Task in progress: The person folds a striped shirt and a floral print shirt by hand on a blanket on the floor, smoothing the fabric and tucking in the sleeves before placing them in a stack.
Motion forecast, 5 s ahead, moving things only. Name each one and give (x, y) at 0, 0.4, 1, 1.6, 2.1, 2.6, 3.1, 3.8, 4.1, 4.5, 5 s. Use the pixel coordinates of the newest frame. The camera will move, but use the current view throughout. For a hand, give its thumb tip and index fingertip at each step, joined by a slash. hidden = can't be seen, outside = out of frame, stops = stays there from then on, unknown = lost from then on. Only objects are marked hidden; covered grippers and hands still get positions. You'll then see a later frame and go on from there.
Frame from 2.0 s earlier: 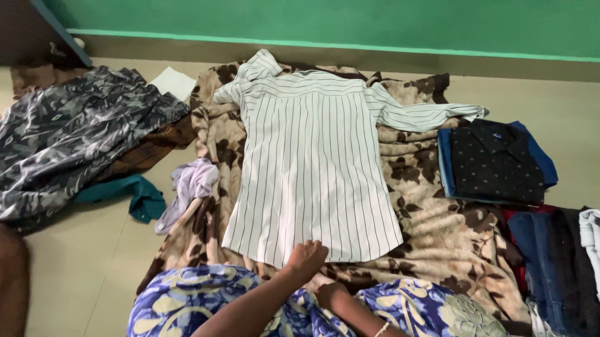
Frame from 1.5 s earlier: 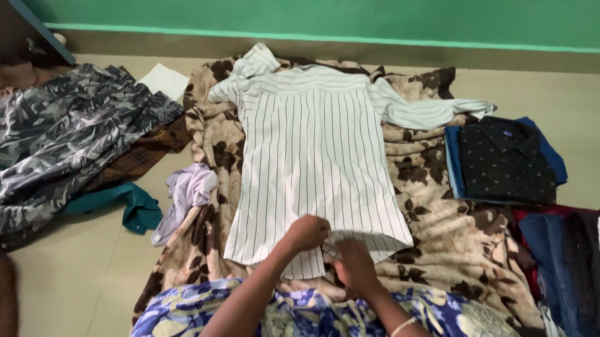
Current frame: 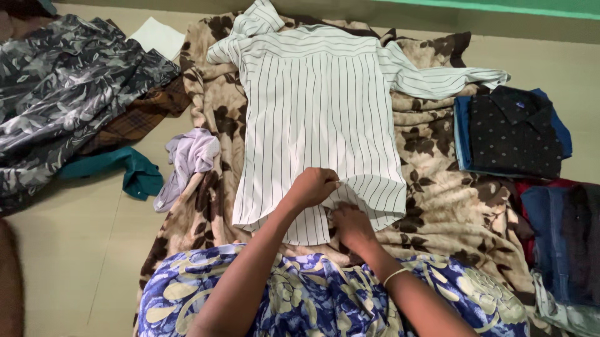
white striped long-sleeve shirt: (321, 126) (320, 128) (320, 128) (325, 138) (329, 136) (321, 142) (318, 142) (319, 142) (317, 144) (317, 141) (306, 125)
left hand: (338, 185)/(335, 183) (339, 189)/(338, 187) (341, 202)/(342, 200) (333, 235)/(331, 238) (328, 192)/(326, 182) (285, 172)/(261, 154) (287, 180)/(266, 169) (287, 193)/(268, 164) (284, 192)/(266, 170) (276, 151)/(263, 146) (237, 87)/(218, 68)
right hand: (341, 222)/(336, 218) (340, 221)/(339, 214) (328, 228)/(329, 229) (392, 207)/(396, 197) (365, 201)/(370, 175) (373, 197)/(389, 172) (364, 191)/(379, 169) (366, 193)/(380, 170) (365, 197)/(380, 173) (370, 173)/(375, 169) (336, 82)/(347, 62)

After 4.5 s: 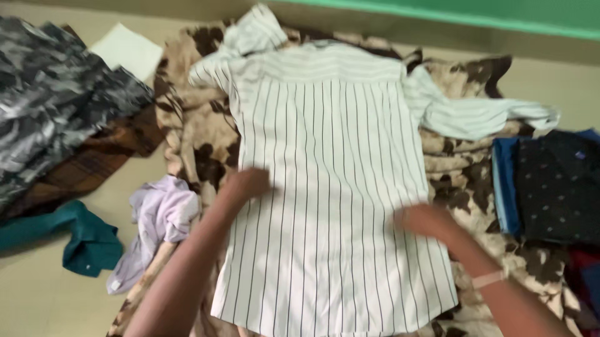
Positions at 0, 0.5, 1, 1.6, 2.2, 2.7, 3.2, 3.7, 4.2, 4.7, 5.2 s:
white striped long-sleeve shirt: (332, 180) (318, 156) (327, 159) (339, 168) (335, 185) (344, 190) (349, 194) (356, 205) (340, 189) (342, 184) (349, 197)
left hand: (283, 191)/(267, 182) (237, 111)/(213, 85) (289, 125)/(275, 102) (263, 126)/(248, 106) (298, 202)/(285, 176) (294, 256)/(276, 205) (402, 298)/(389, 273) (447, 325)/(434, 276) (397, 292)/(384, 278) (404, 309)/(395, 289) (449, 293)/(435, 255)
right hand: (394, 223)/(399, 215) (356, 105)/(370, 82) (309, 135)/(316, 111) (419, 158)/(437, 145) (400, 177)/(420, 157) (402, 268)/(411, 229) (432, 254)/(441, 238) (422, 278)/(429, 270) (430, 249)/(440, 242) (428, 255)/(440, 241) (438, 239)/(432, 233)

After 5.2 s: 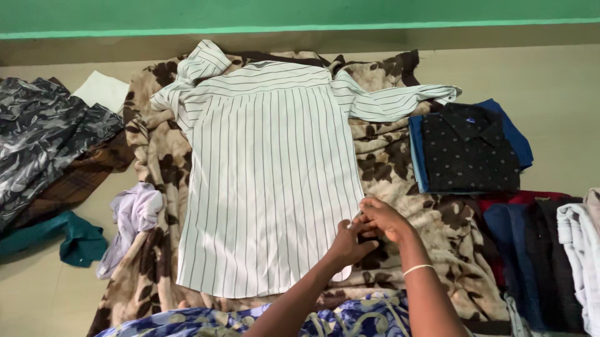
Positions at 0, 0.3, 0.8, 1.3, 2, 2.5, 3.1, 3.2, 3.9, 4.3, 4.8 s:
white striped long-sleeve shirt: (274, 174) (268, 173) (267, 163) (241, 169) (242, 173) (248, 174) (241, 170) (241, 172) (234, 179) (247, 177) (236, 174)
left hand: (376, 247)/(365, 220) (359, 263)/(353, 245) (342, 241)/(344, 237) (321, 259)/(313, 266) (300, 242)/(282, 252) (295, 242)/(279, 252) (292, 242)/(278, 251) (292, 234)/(278, 249) (281, 224)/(270, 221) (288, 234)/(279, 232) (276, 221)/(271, 222)
right hand: (362, 204)/(362, 203) (362, 197)/(361, 201) (346, 109)/(352, 99) (292, 85)/(303, 89) (348, 126)/(350, 112) (352, 127)/(357, 111) (332, 112)/(339, 96) (317, 122)/(325, 116) (319, 211)/(324, 196) (305, 156)/(312, 145) (297, 149)/(295, 147)

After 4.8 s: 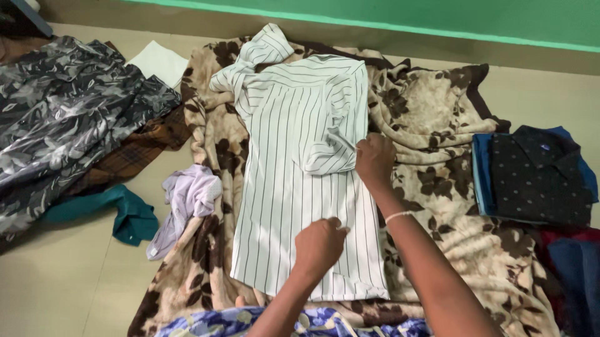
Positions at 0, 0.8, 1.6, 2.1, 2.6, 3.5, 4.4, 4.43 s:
white striped long-sleeve shirt: (307, 172) (321, 181) (334, 184) (330, 177) (335, 179) (332, 180) (317, 165) (314, 162)
left hand: (348, 229)/(339, 228) (302, 198)/(304, 190) (359, 240)/(349, 202) (333, 213)/(341, 196) (340, 230)/(347, 207) (346, 228)/(329, 200) (201, 94)/(208, 77) (194, 90)/(201, 73)
right hand: (361, 151)/(360, 148) (362, 248)/(363, 235) (374, 232)/(369, 198) (370, 224)/(374, 199) (372, 227)/(368, 210) (334, 257)/(329, 248) (380, 110)/(384, 117) (376, 101)/(377, 105)

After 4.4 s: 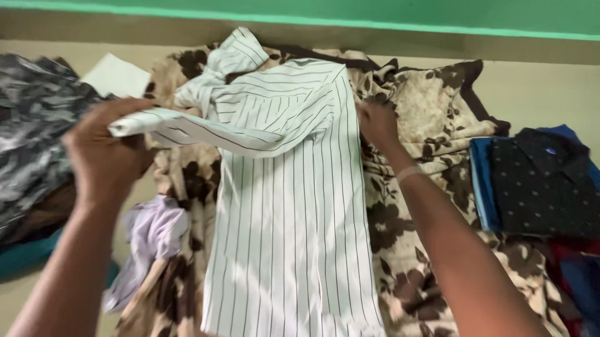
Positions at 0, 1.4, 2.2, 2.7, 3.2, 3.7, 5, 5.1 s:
white striped long-sleeve shirt: (291, 189) (280, 173) (276, 180) (293, 212) (291, 194) (294, 191) (304, 197) (303, 196)
left hand: (140, 123)/(145, 105) (107, 154)/(97, 149) (107, 138)/(115, 147) (218, 167)/(222, 152) (241, 233)/(246, 224) (264, 234)/(263, 228) (228, 190)/(229, 171) (210, 182)/(211, 162)
right hand: (361, 112)/(363, 117) (337, 64)/(335, 58) (317, 149)/(321, 121) (301, 177)/(306, 166) (318, 215)/(317, 211) (326, 225)/(329, 231) (341, 230)/(332, 225) (343, 228)/(337, 223)

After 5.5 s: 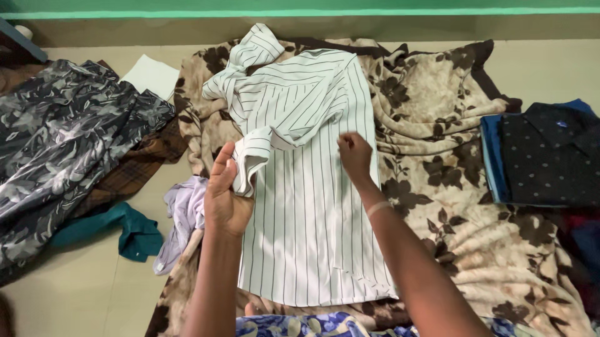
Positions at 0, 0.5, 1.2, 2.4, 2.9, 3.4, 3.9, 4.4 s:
left hand: (231, 163)/(232, 146) (240, 171)/(240, 159) (330, 228)/(337, 222) (327, 250)/(331, 244) (327, 264)/(328, 256) (267, 191)/(265, 188) (254, 193)/(242, 193) (231, 91)/(226, 89)
right hand: (340, 140)/(341, 137) (350, 102)/(347, 94) (357, 145)/(368, 134) (349, 220)/(355, 212) (340, 232)/(354, 201) (323, 260)/(331, 224) (314, 263)/(318, 229) (311, 268)/(312, 231)

